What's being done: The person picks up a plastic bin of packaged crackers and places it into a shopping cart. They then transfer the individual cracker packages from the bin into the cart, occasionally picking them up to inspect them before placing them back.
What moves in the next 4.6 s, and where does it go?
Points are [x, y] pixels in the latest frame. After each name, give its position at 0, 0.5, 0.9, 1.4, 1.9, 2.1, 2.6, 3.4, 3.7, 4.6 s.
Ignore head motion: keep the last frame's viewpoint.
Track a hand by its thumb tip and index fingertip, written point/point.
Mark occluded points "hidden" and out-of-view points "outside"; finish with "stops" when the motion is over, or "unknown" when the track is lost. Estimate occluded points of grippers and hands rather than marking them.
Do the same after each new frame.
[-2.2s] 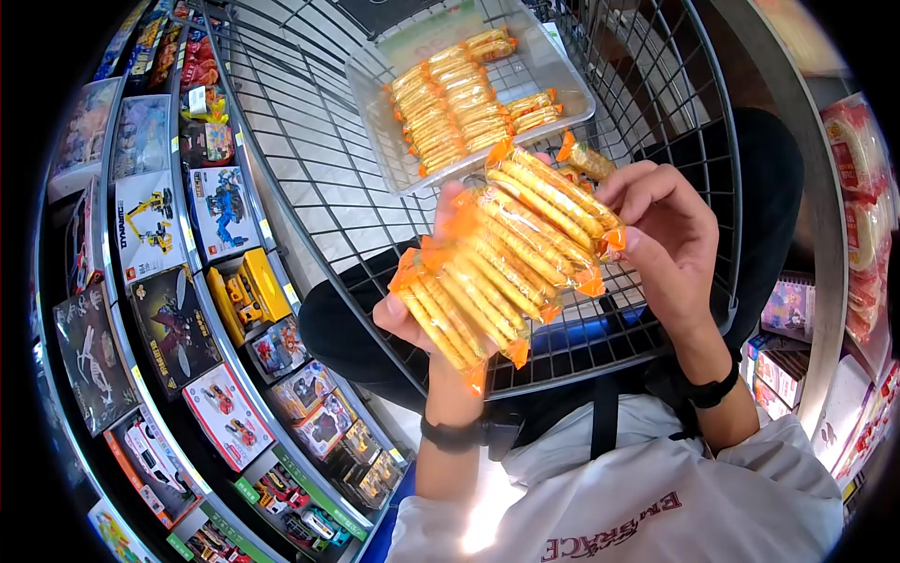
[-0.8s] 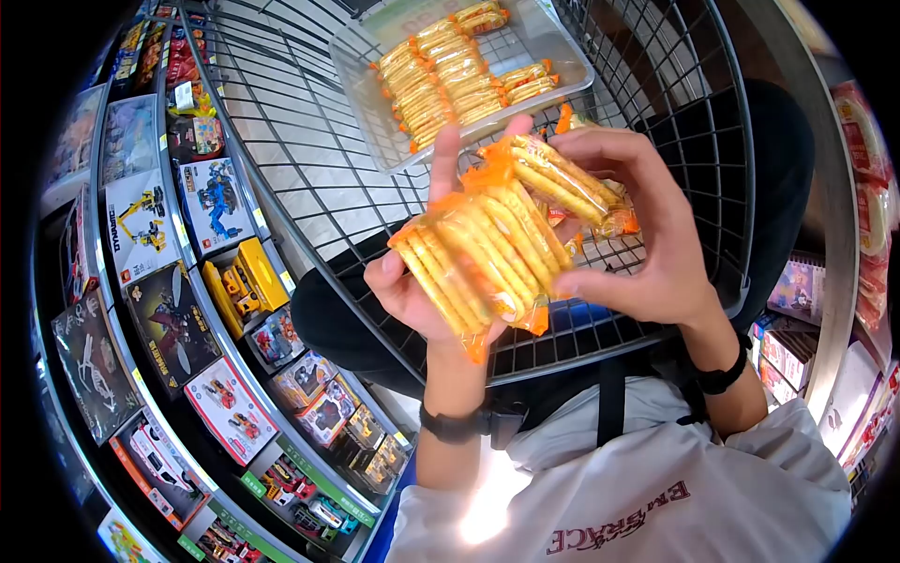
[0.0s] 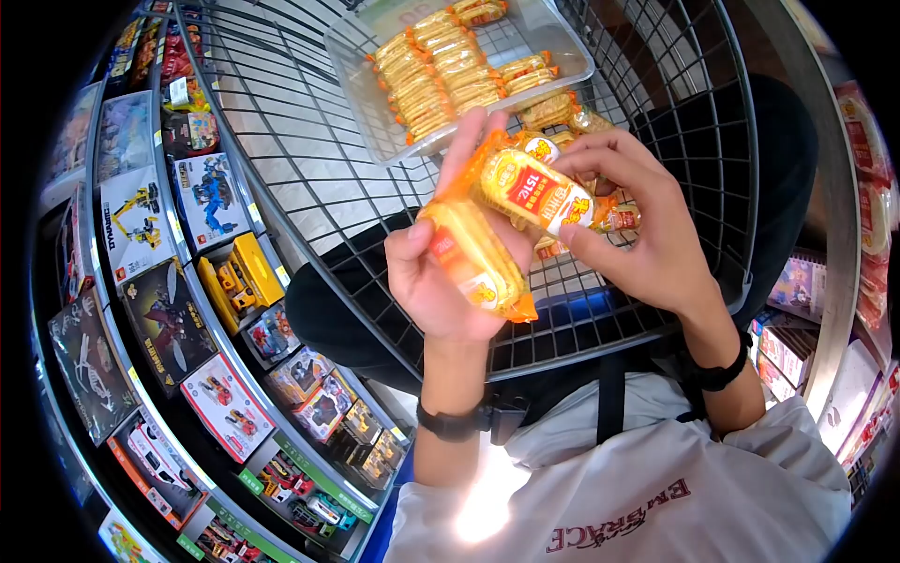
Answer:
bunch of orange cracker packs: [499, 228] [516, 219] [511, 220] [506, 216] [520, 191] [516, 192] [526, 203] [543, 76] [545, 73] hidden
bunch of orange cracker packs: [478, 10] [478, 10] [478, 10] [478, 10] [478, 10] [478, 10] [478, 10] [478, 10] [478, 10] [502, 35]
left hand: [414, 213]/[477, 114] [427, 200]/[488, 119] [419, 204]/[466, 134] [405, 215]/[437, 154] [421, 181]/[458, 128] [427, 187]/[462, 126] [560, 201]/[514, 155] [539, 93]/[523, 38] [552, 91]/[525, 46] [500, 46]/[503, 10]
right hand: [564, 247]/[563, 166] [568, 213]/[572, 159] [568, 210]/[575, 164] [577, 204]/[579, 153] [571, 201]/[604, 185] [562, 209]/[590, 189] [586, 198]/[598, 168] [575, 235]/[585, 195] [578, 234]/[585, 193] [568, 241]/[565, 216]

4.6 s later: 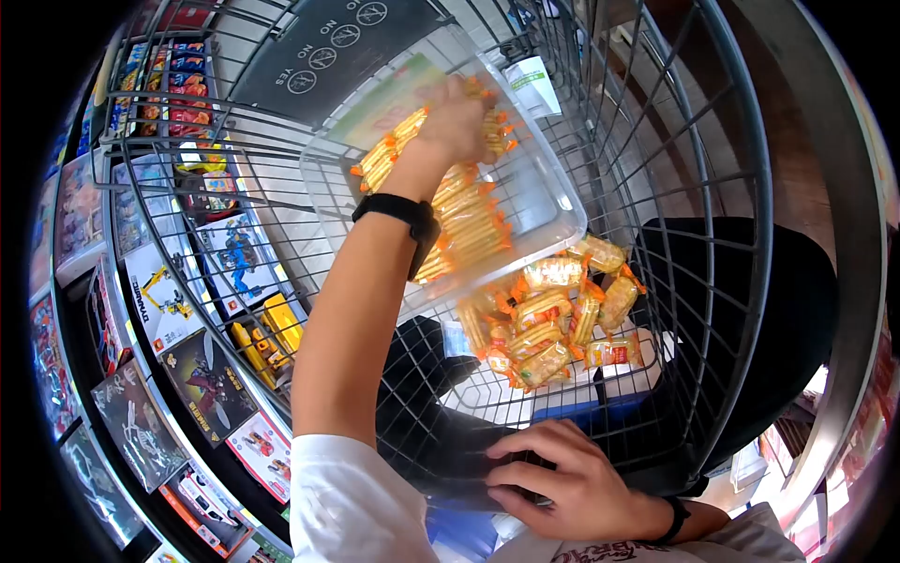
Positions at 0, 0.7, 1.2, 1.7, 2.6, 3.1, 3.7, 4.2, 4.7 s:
bunch of orange cracker packs: [492, 129] [454, 133] [495, 135] [477, 136] [443, 500] [447, 487] [423, 490] [409, 462] [420, 471]
left hand: [488, 154]/[489, 100] [441, 180]/[423, 101] [502, 167]/[493, 110] [484, 185]/[464, 112] [399, 511]/[424, 471] [423, 467]/[433, 394] [372, 527]/[398, 440] [345, 503]/[386, 415] [349, 495]/[409, 429]
right hand: [502, 491]/[499, 481] [499, 490]/[501, 479] [504, 476]/[501, 469] [502, 483]/[501, 476] [494, 520]/[494, 482] [488, 526]/[487, 502] [546, 476]/[524, 451] [515, 476]/[524, 454] [482, 512]/[488, 502]

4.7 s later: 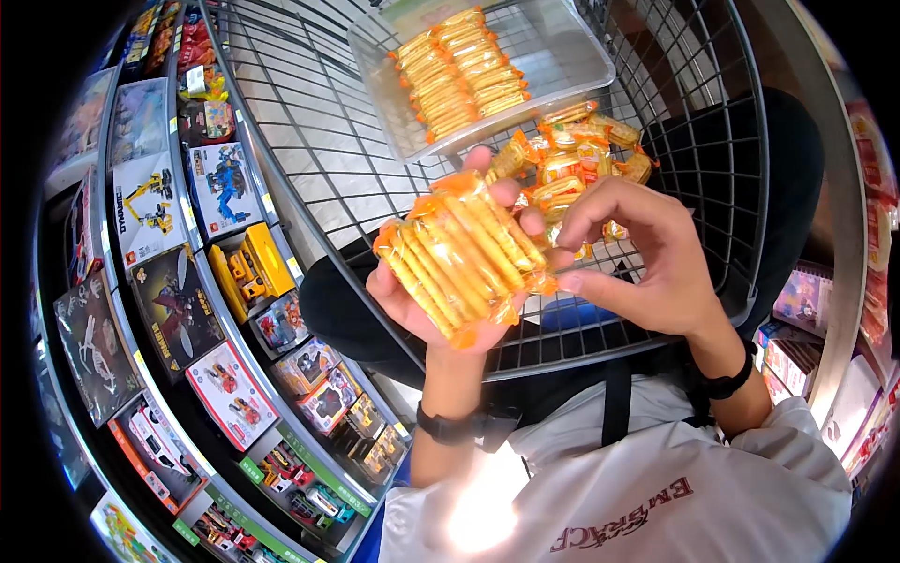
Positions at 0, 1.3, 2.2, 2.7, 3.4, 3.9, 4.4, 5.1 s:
bunch of orange cracker packs: [461, 258] [517, 230] [514, 226] [524, 221] hidden hidden hidden hidden
left hand: [363, 266]/[478, 148] [463, 215]/[515, 170] [519, 212]/[488, 165] [573, 245]/[504, 176] [547, 254]/[539, 201] [523, 274]/[516, 218] [502, 182]/[472, 127] [490, 186]/[479, 163]
right hand: [562, 278]/[578, 241] [544, 292]/[539, 263] [559, 253]/[568, 193] [629, 270]/[610, 209] [518, 106]/[466, 88] [510, 109]/[464, 84] [535, 101]/[480, 84] [535, 107]/[458, 69]

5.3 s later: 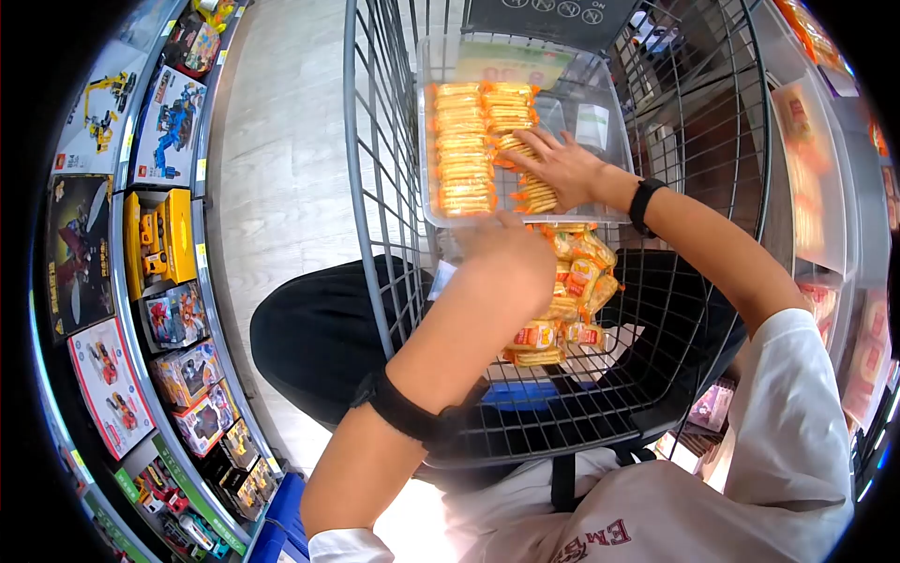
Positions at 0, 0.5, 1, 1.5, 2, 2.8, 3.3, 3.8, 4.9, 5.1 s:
row of orange cracker packs: [526, 169] [530, 164] [535, 170] [536, 169] [542, 174] [714, 302] [693, 392] [669, 374] [662, 392] [652, 386]
left hand: [526, 283]/[513, 250] [537, 288]/[530, 254] [546, 306]/[523, 246] [544, 299]/[523, 241] [538, 291]/[516, 238] [731, 414]/[802, 239] [685, 449]/[745, 388] [673, 421]/[703, 369] [640, 430]/[656, 449] [645, 436]/[673, 445]
right hand: [555, 209]/[506, 146] [554, 208]/[507, 156] [562, 209]/[522, 149] [557, 214]/[522, 144] [550, 216]/[523, 141] [764, 327]/[742, 234] [733, 409]/[747, 352] [739, 386]/[684, 288] [739, 395]/[673, 304] [724, 386]/[656, 306]

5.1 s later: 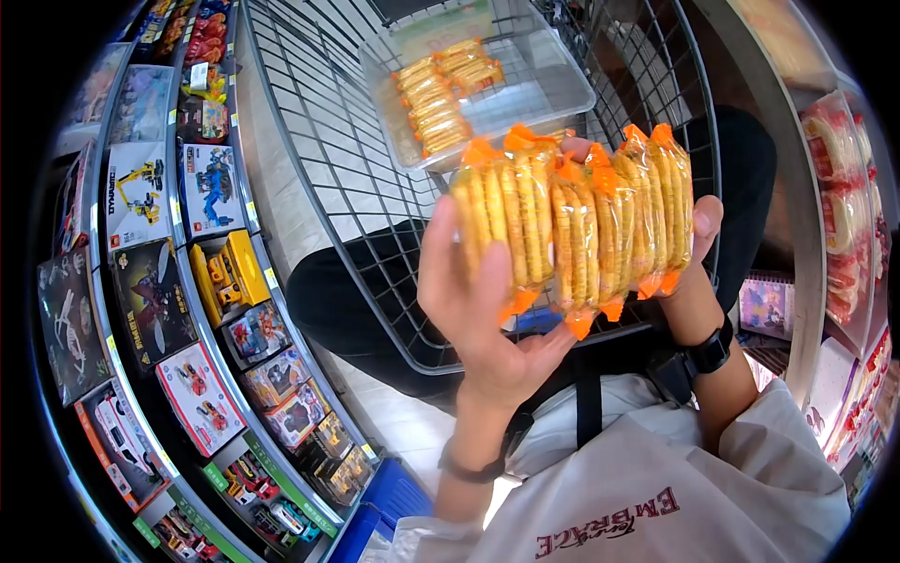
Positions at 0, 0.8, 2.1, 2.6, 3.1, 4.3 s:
single orange cracker pack: hidden hidden [457, 241] [510, 243] [503, 251] hidden
left hand: [597, 294]/[490, 234] [543, 266]/[493, 234] [370, 254]/[431, 228] [427, 219]/[461, 222] [484, 239]/[467, 218] [387, 204]/[390, 195]
right hand: [696, 213]/[574, 151] [629, 208]/[552, 186] [534, 302]/[504, 216] [549, 244]/[533, 214] [537, 253]/[530, 233] [488, 76]/[468, 45]

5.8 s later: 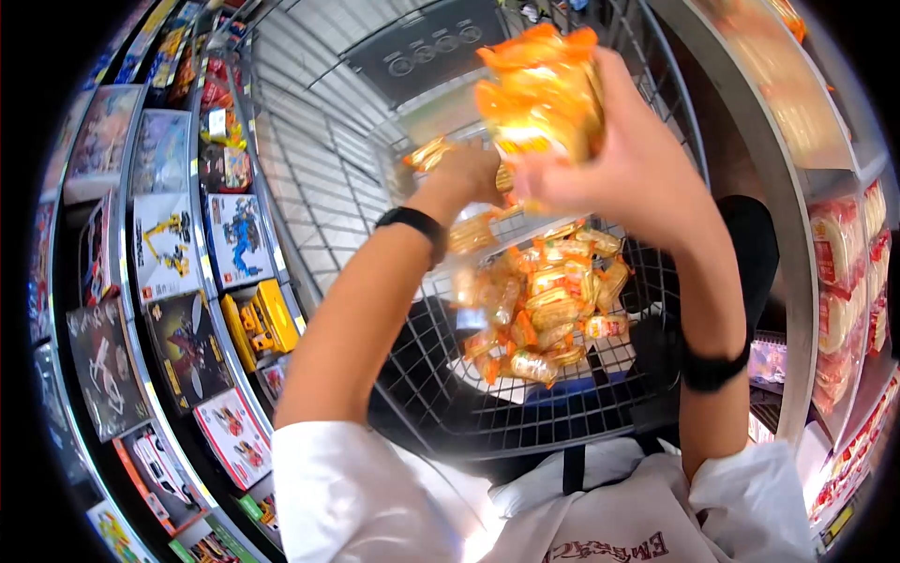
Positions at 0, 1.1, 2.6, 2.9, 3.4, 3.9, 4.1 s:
stack of orange cracker packs: [541, 101] [703, 227] [642, 374] [614, 356] [571, 373] [564, 358] [564, 358]
bunch of orange cracker packs: [475, 211] [480, 144] [486, 411] [491, 408] [469, 407] [482, 413] [488, 413]
single orange cracker pack: hidden [765, 258] [692, 391] [651, 362] [637, 375] [621, 386] [599, 379]
left hand: [501, 206]/[496, 160] [532, 186]/[507, 119] [468, 508]/[482, 388] [491, 494]/[492, 382] [485, 490]/[459, 384] [480, 507]/[470, 395] [477, 507]/[483, 394]
right hand: [529, 167]/[559, 68] [780, 274]/[715, 171] [703, 384]/[628, 345] [692, 371]/[638, 349] [662, 373]/[612, 359] [646, 389]/[612, 340] [605, 395]/[615, 323]

